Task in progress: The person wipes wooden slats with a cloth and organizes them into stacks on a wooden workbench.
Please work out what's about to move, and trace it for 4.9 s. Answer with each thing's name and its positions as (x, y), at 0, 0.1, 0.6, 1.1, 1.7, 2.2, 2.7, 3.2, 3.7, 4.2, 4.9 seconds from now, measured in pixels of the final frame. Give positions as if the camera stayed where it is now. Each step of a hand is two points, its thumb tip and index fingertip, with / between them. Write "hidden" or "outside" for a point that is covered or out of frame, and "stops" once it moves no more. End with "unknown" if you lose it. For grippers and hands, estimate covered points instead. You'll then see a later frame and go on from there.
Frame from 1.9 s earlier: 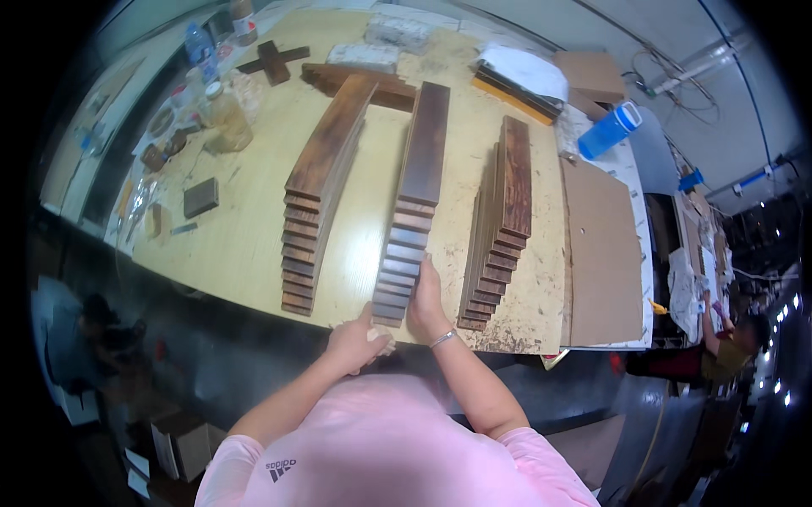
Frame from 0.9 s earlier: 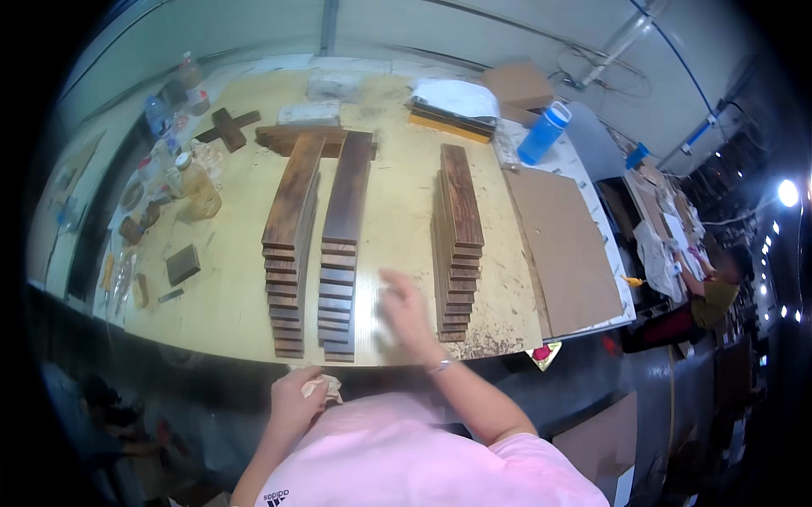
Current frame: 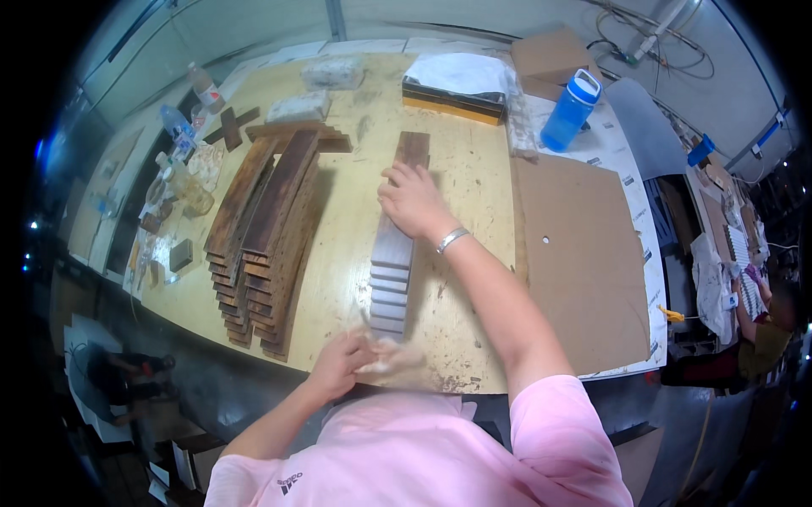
stained cream cloth: (388, 357) (387, 336) (395, 326) (406, 336) (352, 369) (328, 333) (377, 328) (343, 353) (368, 352) (321, 330) (307, 320)
stack of brown wooden slats: (397, 238) (397, 238) (397, 238) (397, 238) (394, 254) (394, 256) (395, 254) (391, 255) (395, 253) (407, 254) (404, 253)
left hand: (363, 353)/(385, 342) (368, 331)/(386, 319) (384, 345)/(397, 336) (401, 347)/(416, 326) (348, 378)/(354, 370) (356, 370)/(364, 361) (391, 363)/(400, 348) (334, 357)/(339, 338) (358, 361)/(367, 333) (325, 342)/(323, 321) (377, 351)/(374, 317)
right hand: (386, 198)/(385, 194) (387, 198)/(386, 194) (385, 197)/(384, 191) (387, 196)/(388, 191) (369, 217)/(386, 219) (372, 215)/(387, 221) (374, 216)/(388, 222) (369, 216)/(386, 222) (366, 214)/(370, 205) (415, 336)/(419, 327) (401, 339)/(410, 338)

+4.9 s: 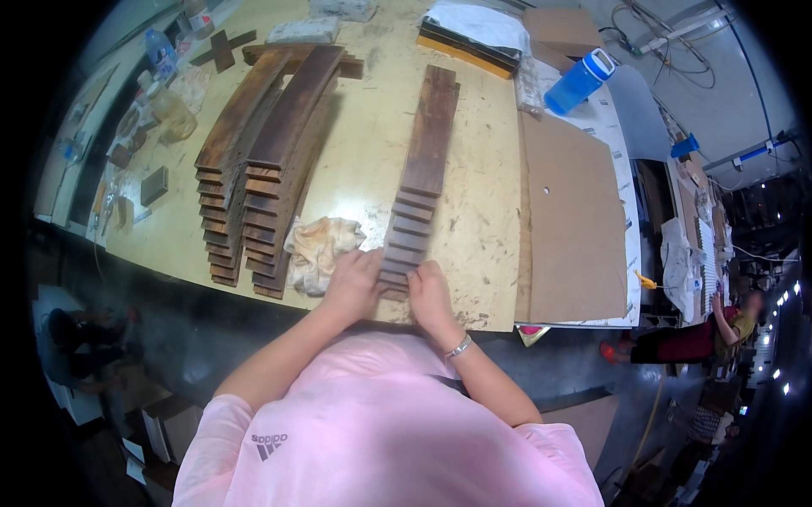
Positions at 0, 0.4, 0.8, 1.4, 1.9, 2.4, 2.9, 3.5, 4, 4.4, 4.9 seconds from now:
stack of brown wooden slats: (421, 181) (425, 185) (426, 188) (424, 186) (419, 180) (414, 179) (401, 171) (407, 160) (402, 160) (407, 159) (420, 179)
left hand: (379, 287)/(381, 249) (379, 293)/(381, 251) (381, 297)/(383, 253) (394, 236)/(399, 202) (387, 239)/(392, 201) (373, 237)/(378, 203) (364, 252)/(363, 227) (361, 245)/(364, 222) (359, 247)/(361, 223) (358, 248)/(360, 222) (361, 258)/(365, 234)
right hand: (407, 274)/(414, 273) (395, 297)/(409, 268) (405, 297)/(419, 263) (429, 227)/(429, 218) (419, 235)/(425, 221) (408, 205)/(417, 211) (398, 202)/(414, 198) (397, 195)/(415, 191) (388, 193)/(410, 190) (389, 198)/(413, 193) (410, 221)/(421, 214)

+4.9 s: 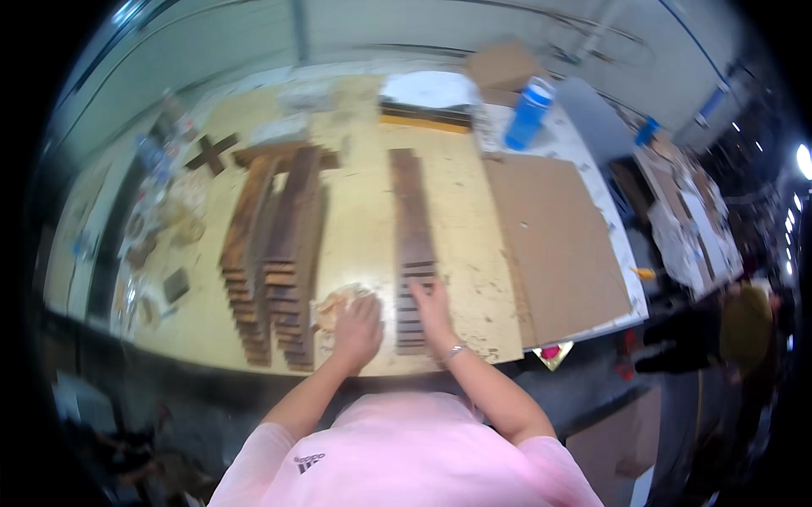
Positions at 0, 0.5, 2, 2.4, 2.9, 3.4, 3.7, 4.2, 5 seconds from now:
small metal scraper blade: hidden (162, 312) (179, 356) (340, 312) (424, 272) (419, 277) (416, 280) (411, 284) (418, 269)
left hand: (379, 324)/(378, 303) (227, 326)/(225, 316) (186, 361)/(185, 357) (340, 325)/(341, 319) (407, 300)/(403, 286) (424, 308)/(424, 289) (428, 309)/(429, 294) (394, 314)/(390, 304) (404, 302)/(403, 288)
right hand: (414, 285)/(422, 276) (433, 275)/(432, 271) (461, 259)/(463, 248) (398, 220)/(391, 210) (383, 225)/(392, 228) (383, 225)/(394, 229) (382, 227)/(391, 231) (432, 264)/(390, 265) (385, 242)/(379, 233)

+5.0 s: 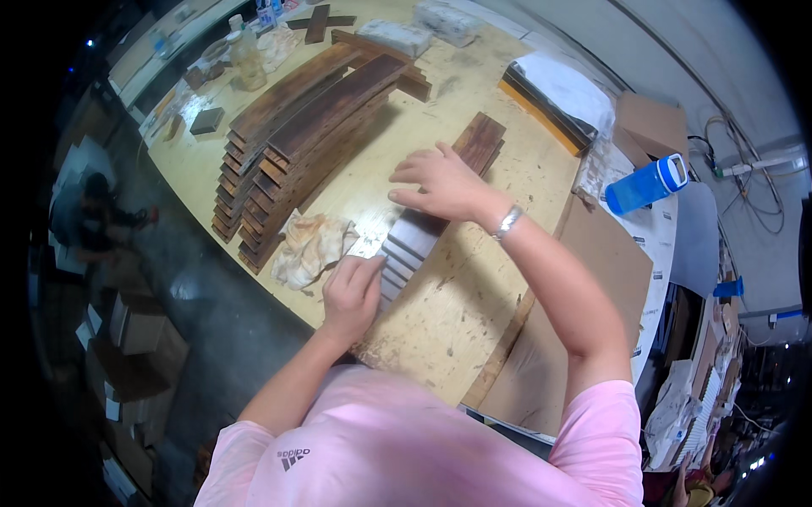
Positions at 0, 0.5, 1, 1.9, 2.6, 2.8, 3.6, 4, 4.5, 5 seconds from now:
left hand: (373, 274)/(380, 260) (393, 298)/(406, 280) (384, 293)/(393, 283) (366, 272)/(371, 264) (382, 295)/(390, 287) (374, 277)/(382, 272) (395, 272)/(406, 266) (390, 280)/(394, 275) (377, 284)/(384, 276) (365, 286)/(372, 282)
right hand: (395, 199)/(400, 186) (405, 191)/(426, 203) stops

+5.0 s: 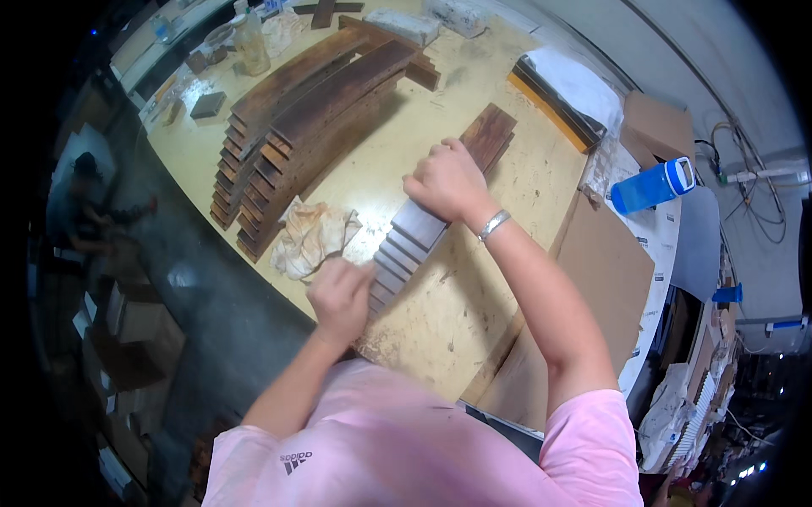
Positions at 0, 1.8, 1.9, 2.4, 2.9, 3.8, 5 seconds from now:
left hand: (366, 277)/(374, 273) (366, 288)/(370, 283) (371, 294)/(374, 288) (363, 296)/(371, 291) (370, 310)/(372, 304) (338, 309)/(338, 300) (346, 300)/(347, 295)
right hand: (411, 178)/(430, 190) (412, 177)/(429, 187) (410, 178)/(426, 187) (412, 176)/(427, 187) (413, 176)/(431, 188) (379, 251)/(366, 208) (399, 183)/(417, 188)

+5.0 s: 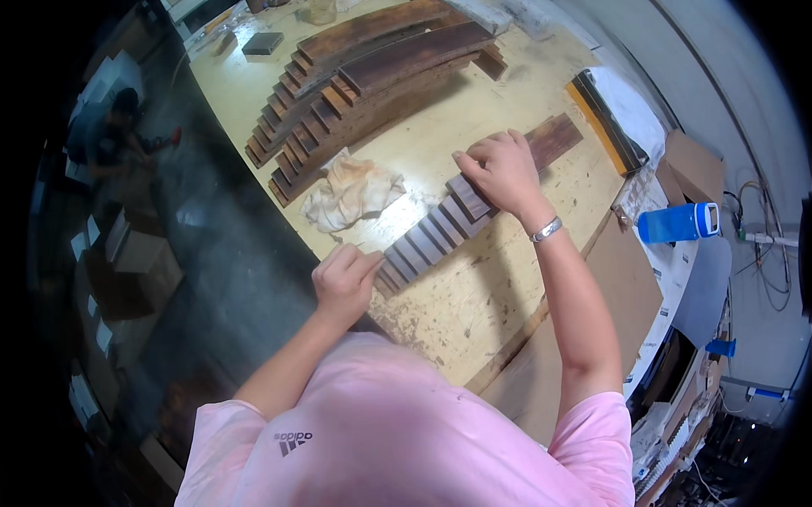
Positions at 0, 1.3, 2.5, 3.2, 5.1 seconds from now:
left hand: (375, 264)/(378, 259) (377, 284)/(378, 280) (354, 287)/(355, 280) (376, 291)/(378, 288) unknown
right hand: (457, 158)/(470, 168) (470, 164)/(479, 178) (398, 265)/(386, 255) (441, 163)/(467, 183) (464, 155)/(482, 162)

